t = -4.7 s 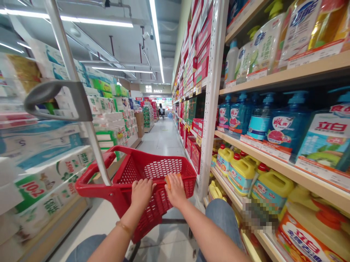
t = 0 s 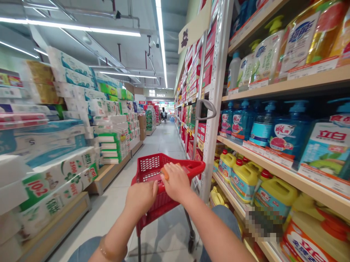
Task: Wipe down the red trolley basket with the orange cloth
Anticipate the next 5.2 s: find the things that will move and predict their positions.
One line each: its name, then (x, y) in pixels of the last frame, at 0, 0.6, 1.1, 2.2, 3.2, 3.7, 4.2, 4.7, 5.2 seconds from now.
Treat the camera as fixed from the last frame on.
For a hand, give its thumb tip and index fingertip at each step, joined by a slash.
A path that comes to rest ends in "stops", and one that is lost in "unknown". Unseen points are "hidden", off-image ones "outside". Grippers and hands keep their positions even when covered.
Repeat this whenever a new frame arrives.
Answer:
red shopping trolley: (161, 182) (163, 180) (158, 180) (149, 183) (155, 187) (160, 185) (162, 182) (166, 182) (166, 178)
orange cloth: (165, 173) (170, 179) (174, 177) (169, 177) (164, 187) (167, 187) (167, 192) (171, 200) (173, 202)
left hand: (156, 182)/(151, 190) (161, 184)/(158, 195) (159, 179)/(162, 186) (161, 181)/(161, 184) (152, 197)/(149, 202) (147, 215)/(145, 222) (154, 215)/(151, 215) (161, 209)/(157, 211) (167, 207)/(165, 210)
right hand: (165, 174)/(165, 165) (168, 180)/(166, 170) (172, 180)/(169, 173) (169, 179)/(171, 170) (163, 187)/(163, 178) (164, 191)/(163, 182) (166, 197)/(165, 188) (171, 204)/(171, 193) (176, 204)/(176, 193)

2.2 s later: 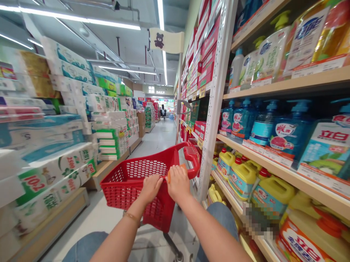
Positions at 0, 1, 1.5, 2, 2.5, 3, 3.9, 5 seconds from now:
red shopping trolley: (149, 180) (154, 185) (160, 183) (161, 180) (165, 180) (165, 176) (158, 177) (146, 181)
orange cloth: (169, 175) (164, 185) (166, 185) (167, 190) (171, 198) (173, 200) (178, 200) (186, 193)
left hand: (160, 179)/(160, 182) (151, 195)/(149, 200) (147, 213)/(144, 220) (153, 212)/(150, 212) (160, 207)/(156, 209) (166, 205)/(164, 208) (172, 211)/(168, 208) (158, 188)/(153, 190)
right hand: (169, 177)/(171, 168) (162, 185)/(162, 176) (164, 189)/(163, 180) (165, 195)/(165, 186) (170, 202)/(170, 191) (176, 202)/(176, 191) (179, 202)/(178, 191) (185, 194)/(186, 185)

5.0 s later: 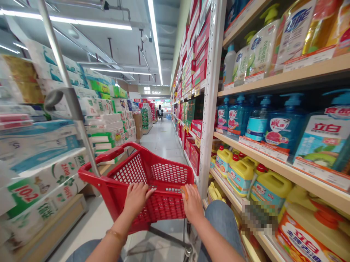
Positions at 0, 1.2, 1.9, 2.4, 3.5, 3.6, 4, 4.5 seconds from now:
red shopping trolley: (143, 183) (144, 193) (153, 186) (153, 180) (145, 180) (145, 178) (150, 181) (153, 181)
orange cloth: (184, 192) (155, 188) (154, 182) (159, 180) (155, 182) (149, 185) (168, 171) (164, 168)
left hand: (156, 189)/(151, 191) (145, 188)/(140, 192) (130, 187)/(125, 192) (139, 184)/(136, 192) (139, 172)/(139, 174) (142, 173)/(142, 175) (132, 177)/(131, 178) (143, 176)/(142, 180)
right hand: (184, 194)/(184, 185) (157, 192)/(159, 180) (154, 185)/(154, 174) (157, 182)/(155, 172) (153, 186)/(154, 173) (147, 187)/(149, 172) (164, 174)/(167, 163) (161, 168)/(164, 160)

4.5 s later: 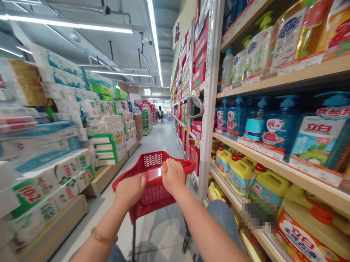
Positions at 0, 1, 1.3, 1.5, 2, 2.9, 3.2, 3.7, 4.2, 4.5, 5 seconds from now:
red shopping trolley: (155, 180) (157, 183) (156, 184) (156, 183) (151, 182) (144, 188) (145, 189) (152, 187) (155, 184) (157, 181) (157, 181)
orange cloth: (165, 167) (165, 168) (170, 170) (165, 174) (168, 177) (166, 178) (173, 171) (163, 180) (151, 189) (158, 183) (157, 193)
left hand: (145, 176)/(143, 180) (142, 183)/(142, 193) (143, 182)/(148, 190) (150, 182)/(155, 188) (154, 177)/(158, 181) (157, 179)/(157, 185) (153, 185)/(150, 190) (144, 196)/(140, 202) (137, 202)/(134, 208) (139, 205)/(136, 212) (150, 210)/(148, 213)
right hand: (162, 168)/(164, 160) (164, 169)/(164, 163) (167, 173)/(165, 165) (165, 175)/(165, 166) (167, 176)/(166, 171) (165, 179)/(167, 169) (171, 173)/(172, 167) (163, 183)/(163, 174) (152, 192)/(153, 181) (156, 188)/(157, 180) (157, 194)/(157, 186)

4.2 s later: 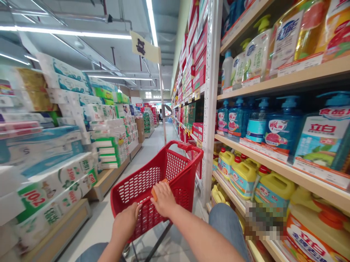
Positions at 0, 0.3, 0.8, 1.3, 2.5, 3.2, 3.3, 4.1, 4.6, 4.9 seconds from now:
red shopping trolley: (157, 188) (159, 184) (160, 184) (163, 183) (161, 184) (158, 181) (156, 184) (149, 187) (146, 190) (148, 191)
orange cloth: (154, 193) (161, 186) (160, 197) (166, 208) (178, 201) (178, 205) (181, 206) (175, 195) (170, 191) (170, 188)
left hand: (140, 206)/(137, 212) (143, 210)/(140, 216) (153, 214)/(152, 217) (158, 212)/(156, 214) (160, 214)/(156, 217) (177, 211)/(174, 209) (176, 209)/(172, 206) (168, 194)/(164, 195) (160, 189)/(155, 193) (152, 190)/(146, 193)
right hand: (155, 196)/(156, 185) (159, 191)/(160, 184) (160, 198)/(160, 190) (166, 205)/(165, 199) (175, 207)/(176, 193) (178, 207)/(178, 195) (180, 209)/(179, 196) (175, 198)/(178, 187) (170, 192)/(173, 182) (169, 190)/(172, 181)

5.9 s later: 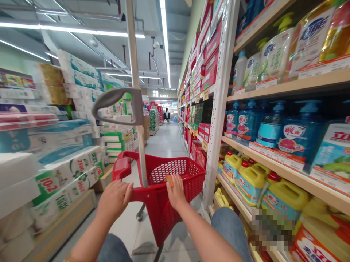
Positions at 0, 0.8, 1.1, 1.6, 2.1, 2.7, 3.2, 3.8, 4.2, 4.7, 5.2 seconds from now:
red shopping trolley: (161, 188) (160, 180) (157, 177) (156, 178) (154, 185) (159, 184) (160, 185) (162, 185) (164, 185) (167, 187) (171, 186)
orange cloth: (170, 181) (176, 182) (172, 189) (165, 186) (175, 181) (163, 174) (164, 175) (166, 175) (170, 176) (179, 173) (181, 168)
left hand: (135, 186)/(132, 193) (160, 184)/(158, 193) (168, 187)/(167, 195) (158, 176)/(156, 183) (147, 174)/(146, 176) (159, 179)/(159, 171) (159, 175)/(161, 173) (163, 175)/(165, 175) (158, 175)/(154, 177) (154, 181)/(150, 189) (159, 184)/(158, 194)
right hand: (167, 184)/(170, 175) (170, 186)/(176, 174) (170, 197)/(175, 180) (164, 188)/(164, 175) (173, 181)/(174, 171) (158, 175)/(161, 168) (162, 181)/(163, 165) (161, 186)/(165, 173) (170, 182)/(169, 167) (176, 174)/(178, 165) (178, 168)/(178, 162)

